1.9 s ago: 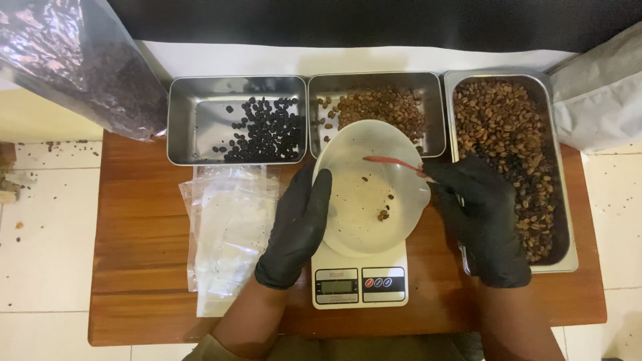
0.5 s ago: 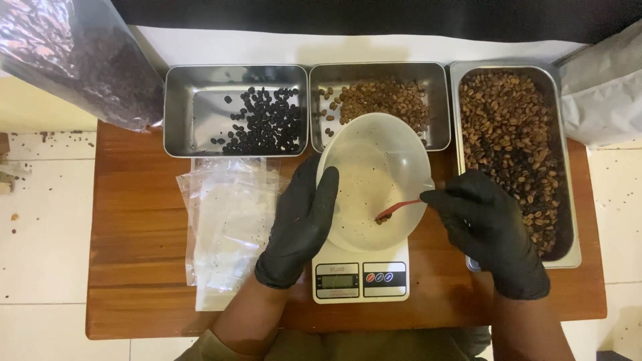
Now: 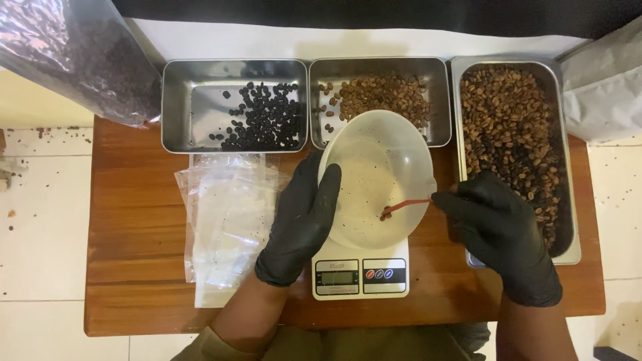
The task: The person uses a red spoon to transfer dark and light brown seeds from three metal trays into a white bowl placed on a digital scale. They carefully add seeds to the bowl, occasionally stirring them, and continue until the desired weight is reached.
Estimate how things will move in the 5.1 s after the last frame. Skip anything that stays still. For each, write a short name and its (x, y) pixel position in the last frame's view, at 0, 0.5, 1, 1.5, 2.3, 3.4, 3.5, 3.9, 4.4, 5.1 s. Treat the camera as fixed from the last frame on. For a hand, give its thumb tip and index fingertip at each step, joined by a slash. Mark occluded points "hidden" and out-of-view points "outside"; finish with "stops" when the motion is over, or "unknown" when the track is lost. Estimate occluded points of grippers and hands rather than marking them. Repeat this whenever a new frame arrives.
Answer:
red spoon: (401, 205) (383, 221) (371, 232) (379, 227) (412, 189) (387, 217) (387, 221) (395, 226) (381, 73) (403, 178)
right hand: (453, 209)/(437, 198) (425, 225)/(414, 213) (419, 241)/(410, 227) (427, 233)/(416, 220) (458, 190)/(452, 178) (425, 201)/(411, 193) (427, 199)/(413, 194) (433, 207)/(421, 199) (431, 76)/(423, 73) (440, 174)/(435, 164)

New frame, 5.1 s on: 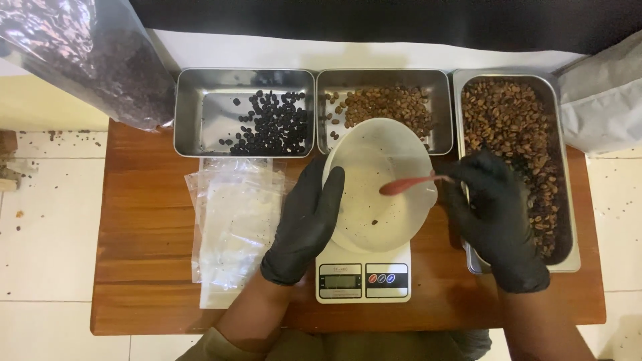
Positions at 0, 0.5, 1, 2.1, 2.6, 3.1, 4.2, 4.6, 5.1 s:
red spoon: (407, 183) (384, 223) (462, 153) (571, 217) (577, 239) (591, 251) (589, 240) (591, 239) (597, 246)
white plastic bowl: (379, 186) (380, 186) (380, 186) (373, 200) (372, 212) stops
left hand: (338, 171)/(345, 150) (346, 166)/(334, 144) (341, 171)/(345, 144) (315, 183)/(321, 150) (331, 173)/(316, 136) (356, 225)/(369, 197) (340, 273)/(356, 263) (382, 322)/(388, 324) (383, 309)/(383, 293)
right hand: (443, 180)/(437, 170) (421, 214)/(415, 204) (516, 166)/(513, 157) (610, 249)/(609, 243) (624, 281)/(610, 275) (595, 237)/(592, 275) (588, 213)/(592, 269) (626, 267)/(604, 263) (628, 273)/(608, 267)

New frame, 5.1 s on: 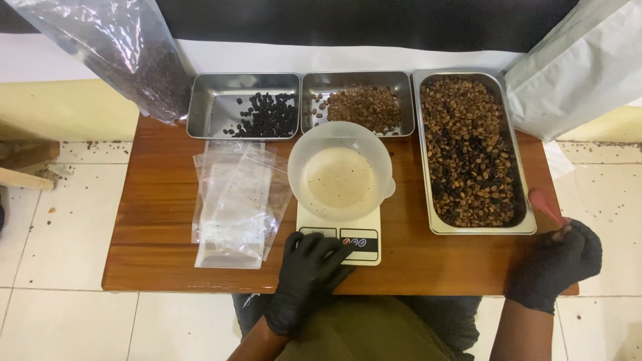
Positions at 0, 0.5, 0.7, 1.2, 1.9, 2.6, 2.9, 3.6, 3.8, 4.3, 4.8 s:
red spoon: (547, 209) (544, 207) (545, 208) (533, 201) (454, 196) (476, 169) (470, 157) (463, 172) (463, 173) (478, 167) (456, 145)
left hand: (353, 262)/(351, 244) (355, 261)/(349, 241) (354, 263)/(349, 243) (310, 236)/(313, 234) (296, 228)/(306, 228) (296, 236)/(301, 219) (293, 236)/(299, 226) (294, 239)/(295, 227) (292, 234)/(300, 224) stops
right hand: (572, 226)/(561, 229) (574, 227)/(562, 225) (577, 228)/(563, 229) (566, 230)/(563, 221) (488, 193)/(486, 189) (521, 181)/(512, 168) (502, 169)/(496, 157) (479, 174)/(471, 168) (474, 176)/(467, 169) (489, 163)/(481, 161) (467, 142)/(457, 140)

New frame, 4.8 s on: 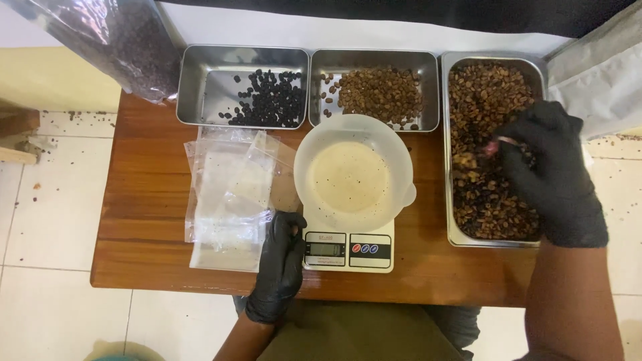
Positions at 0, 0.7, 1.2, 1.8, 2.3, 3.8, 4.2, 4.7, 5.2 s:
red spoon: (490, 149) (514, 133) (498, 157) (506, 165) (517, 153) (511, 168) (519, 169) (514, 158) (379, 160)
left hand: (294, 240)/(305, 228) (299, 242)/(306, 228) (298, 240)/(305, 227) (297, 239)/(306, 225) (297, 240)/(306, 225) (296, 241)/(304, 227) (297, 237)/(300, 209) (297, 237)/(305, 221) (298, 239)/(305, 224)
right hand: (503, 148)/(491, 144) (540, 149)/(536, 130) (509, 162)/(500, 157) (517, 176)/(510, 164) (529, 147)/(531, 153) (524, 186)/(513, 169) (537, 173)/(523, 162) (530, 154)/(524, 149) (411, 152)/(398, 152)

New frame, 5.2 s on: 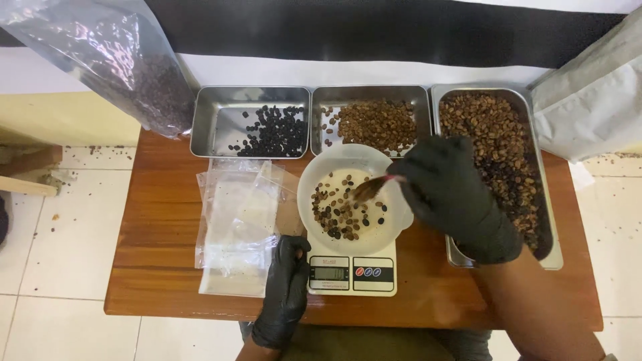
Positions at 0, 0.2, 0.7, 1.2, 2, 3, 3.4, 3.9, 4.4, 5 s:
red spoon: (376, 186) (399, 167) (493, 145) (495, 181) (468, 167) (529, 166) (516, 167) (501, 190) (500, 191) (391, 183)
left hand: (303, 262)/(309, 248) (301, 262)/(308, 246) (302, 260)/(307, 243) (312, 262)/(314, 253) (286, 222)/(240, 181) (197, 150)/(182, 143) (180, 157)/(175, 147) (139, 161)/(146, 183) stops
right hand: (405, 177)/(394, 178) (444, 185)/(424, 165) (523, 163)/(496, 143) (501, 180)/(500, 182) (473, 159)/(470, 166) (564, 171)/(562, 170) (543, 176)/(537, 164) (504, 198)/(507, 197) (516, 194)/(507, 186) (441, 185)/(418, 171)

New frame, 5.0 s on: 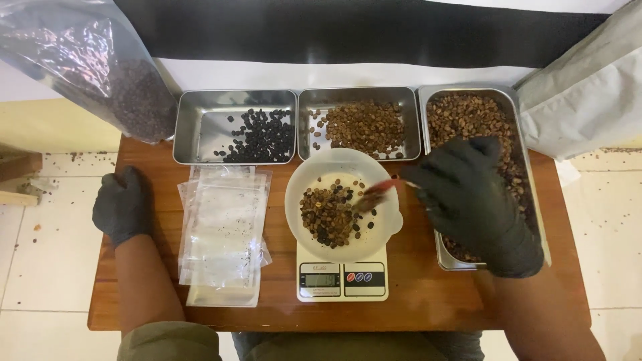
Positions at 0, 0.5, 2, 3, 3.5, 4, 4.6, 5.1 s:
red spoon: (379, 189) (500, 162) (505, 182) (470, 225) (487, 238) (522, 190) (494, 195) (511, 197)
left hand: (125, 169)/(127, 187) (125, 170)/(125, 188) (252, 206)/(264, 202) stops
right hand: (429, 189)/(406, 177) (537, 177)/(525, 158) (525, 175)/(520, 180) (496, 238)/(492, 225) (521, 240)/(504, 227) (550, 208)/(545, 198) (497, 204)/(491, 196) (523, 195)/(517, 199)

